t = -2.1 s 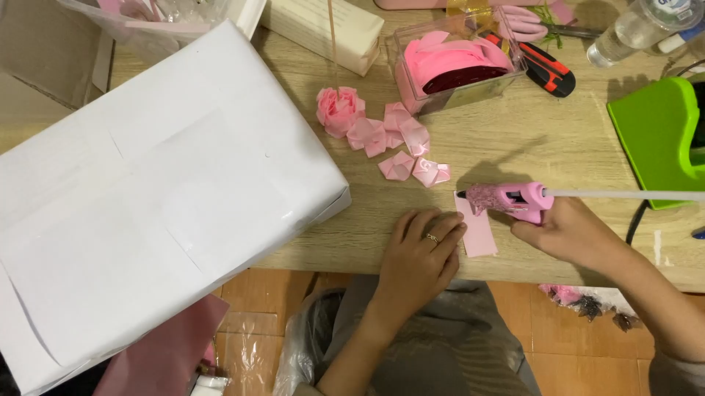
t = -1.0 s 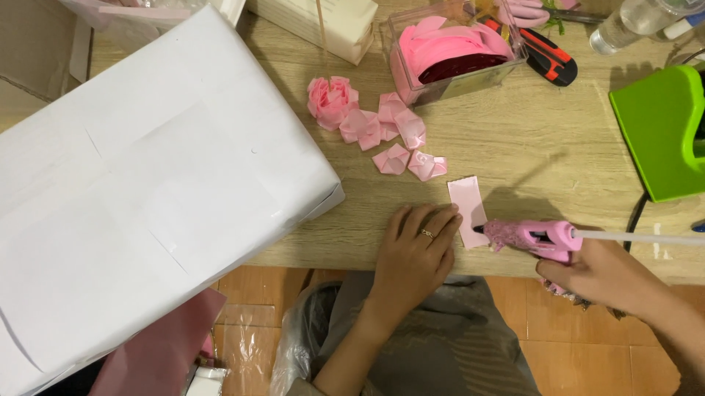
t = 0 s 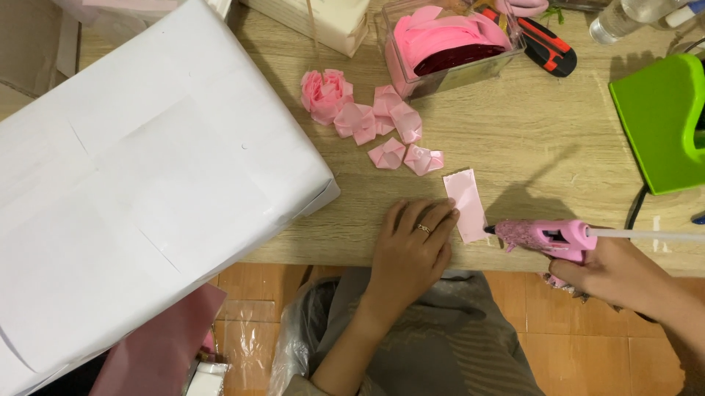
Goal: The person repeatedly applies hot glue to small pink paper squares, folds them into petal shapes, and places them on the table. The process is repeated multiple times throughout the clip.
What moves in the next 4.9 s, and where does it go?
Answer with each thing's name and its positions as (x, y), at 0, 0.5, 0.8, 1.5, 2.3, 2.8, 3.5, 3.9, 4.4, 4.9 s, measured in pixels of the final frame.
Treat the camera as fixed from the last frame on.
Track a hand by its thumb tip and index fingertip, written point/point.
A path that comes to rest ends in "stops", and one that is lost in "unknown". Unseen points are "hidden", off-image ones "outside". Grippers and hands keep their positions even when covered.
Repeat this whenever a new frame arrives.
pink hot glue gun: (551, 236) (586, 203) (587, 106) (557, 105) stops
pink paper piece: (466, 206) (469, 207) (472, 209) (471, 210) (468, 235) (470, 247) (471, 268) (473, 279) (467, 221) (470, 235)
left hand: (445, 232)/(455, 215) (446, 234)/(457, 217) (448, 235)/(458, 217) (449, 238)/(460, 219) (460, 235)/(456, 240) (449, 243)/(461, 237) (454, 239)/(454, 253) (467, 252)/(461, 265) (439, 235)/(441, 236) (457, 238)/(457, 250)
right hand: (561, 270)/(535, 242) (594, 242)/(583, 227) (584, 131)/(583, 114) (473, 187)/(467, 176) (468, 228)/(461, 215) (467, 230)/(474, 238) (497, 227)/(458, 241) (470, 255)/(473, 239) (458, 247)/(444, 224) (470, 242)/(486, 226)

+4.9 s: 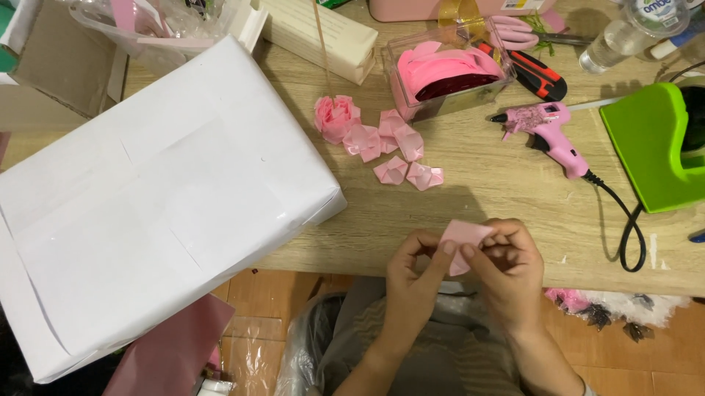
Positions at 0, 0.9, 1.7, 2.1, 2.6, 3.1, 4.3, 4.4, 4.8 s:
pink paper piece: (465, 242) (461, 258) (447, 266) (423, 207) (386, 183) stops
folded pink petal: (424, 176) (424, 176) (424, 176) (424, 176) (424, 176) hidden (405, 158) (400, 159) hidden
left hand: (451, 243)/(452, 254) (458, 253)/(449, 271) (445, 258)/(438, 275) (382, 246)/(389, 233) (350, 244)/(361, 236) (355, 243)/(365, 236) stops
right hand: (466, 250)/(481, 235) (461, 246)/(461, 236) (452, 257)/(453, 257) (457, 194)/(452, 195) (475, 192)/(446, 155) (447, 194)/(423, 160) (417, 169)/(419, 150) (408, 165)/(396, 156) (412, 154)/(399, 150)

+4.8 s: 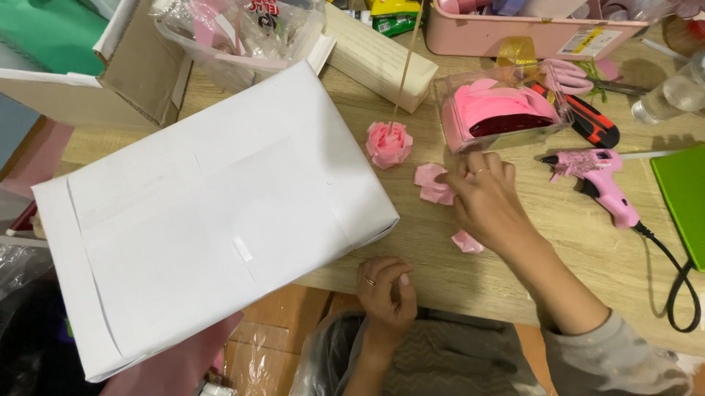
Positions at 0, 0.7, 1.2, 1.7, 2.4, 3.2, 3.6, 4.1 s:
pink hot glue gun: (595, 173) (595, 173) (595, 173) (595, 173) (595, 173) (595, 173) (596, 170) (590, 218)
pink paper piece: (467, 241) (422, 232) (427, 216) stops
pink paper piece: hidden hidden hidden (522, 130) (493, 274) (498, 238) (501, 250) (502, 252)
left hand: (402, 275)/(411, 268) (403, 277)/(411, 272) (403, 275)/(411, 273) (405, 275)/(413, 270) (466, 248)/(480, 249) (487, 264)/(494, 263) (502, 272)/(498, 270) (497, 275)/(494, 261)
right hand: (459, 187)/(446, 182) (414, 192)/(430, 157) (493, 105)/(485, 88) (527, 115)/(522, 101) (495, 257)/(492, 252) (575, 121)/(576, 113) (598, 196)/(612, 180) (582, 256)/(579, 255)

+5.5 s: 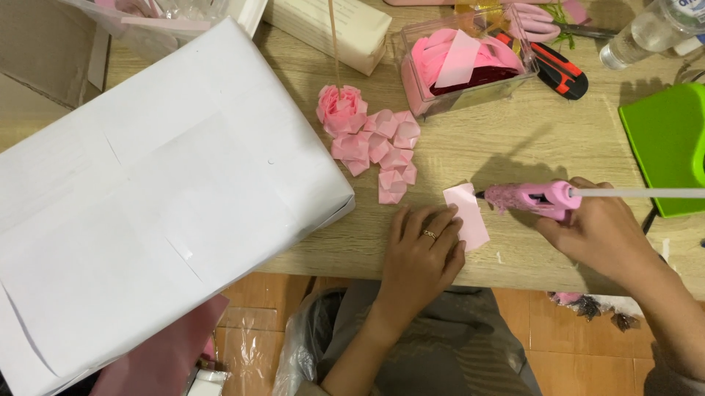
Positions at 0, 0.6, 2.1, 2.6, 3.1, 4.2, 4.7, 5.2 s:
pink hot glue gun: (538, 199) (528, 240) (581, 151) (564, 140) (575, 155) stops
pink paper piece: (467, 217) (464, 205) (471, 218) (473, 223) (469, 224) (458, 223) (455, 229) (457, 236)
left hand: (461, 239)/(458, 224) (450, 238)/(458, 214) (450, 239)/(463, 232) (449, 240)/(465, 235) (448, 242)/(464, 236) (448, 230)/(443, 229) (445, 233)/(439, 234) (448, 237)/(445, 236)
right hand: (544, 222)/(567, 225) (537, 264)/(557, 275) (585, 168)/(584, 150) (544, 172)/(549, 158) (468, 228)/(473, 206) (481, 239)/(470, 227) (528, 227)/(533, 221) (468, 234)/(462, 205)

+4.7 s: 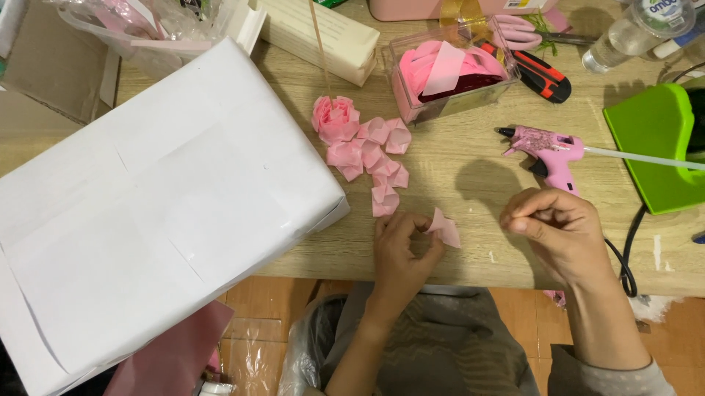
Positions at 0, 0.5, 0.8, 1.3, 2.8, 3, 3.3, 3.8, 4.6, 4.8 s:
pink paper piece: (444, 229) (446, 236) (446, 226) (446, 241) (452, 259) (455, 267) (457, 231) (465, 238) (458, 248) (462, 256)
left hand: (435, 233)/(429, 235) (438, 237)/(435, 236) (438, 234)/(431, 232) (432, 231)/(435, 230) (449, 236)/(443, 243) (444, 244)/(442, 253) (432, 238)/(434, 240) (451, 239)/(451, 249) (448, 241)/(449, 255) (454, 243)/(455, 254)
right hand: (513, 225)/(517, 218) (457, 234)/(450, 206) (450, 232)/(455, 236) (452, 227)/(448, 233) (450, 248)/(444, 221) (492, 225)/(454, 215) (459, 261)/(445, 230) (468, 243)/(481, 232) (474, 240)/(465, 222) (465, 239)/(464, 237)

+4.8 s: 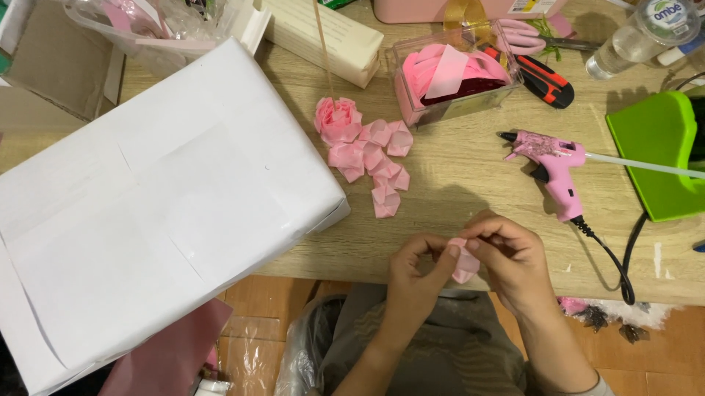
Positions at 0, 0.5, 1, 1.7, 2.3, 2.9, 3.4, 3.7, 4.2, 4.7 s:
pink hot glue gun: (554, 160) (554, 160) (554, 160) (554, 160) (554, 160) (554, 160) (554, 160) (554, 160) (554, 155) (522, 198)
pink paper piece: (464, 260) (468, 266) (463, 252) (397, 137) stops
pink paper piece: (446, 73) (446, 73) (446, 73) (446, 73) (446, 73) (447, 76) (457, 90) (461, 217) (462, 224) (465, 223)
left hand: (456, 246)/(457, 257) (459, 251)/(458, 264) (452, 254)/(456, 238) (414, 222)/(409, 186) (421, 201)/(402, 170) (414, 211)/(414, 179) (415, 222)/(417, 196) (451, 246)/(455, 220) (460, 249)/(456, 233) (458, 249)/(454, 235)
right hand: (467, 242)/(466, 240) (476, 244)/(460, 245) (469, 240)/(469, 243) (401, 154)/(393, 137) (484, 51)/(467, 26) (458, 69)/(467, 45) (469, 81)/(481, 83) (472, 209)/(469, 196) (552, 182)/(566, 199) (526, 240)/(508, 211)

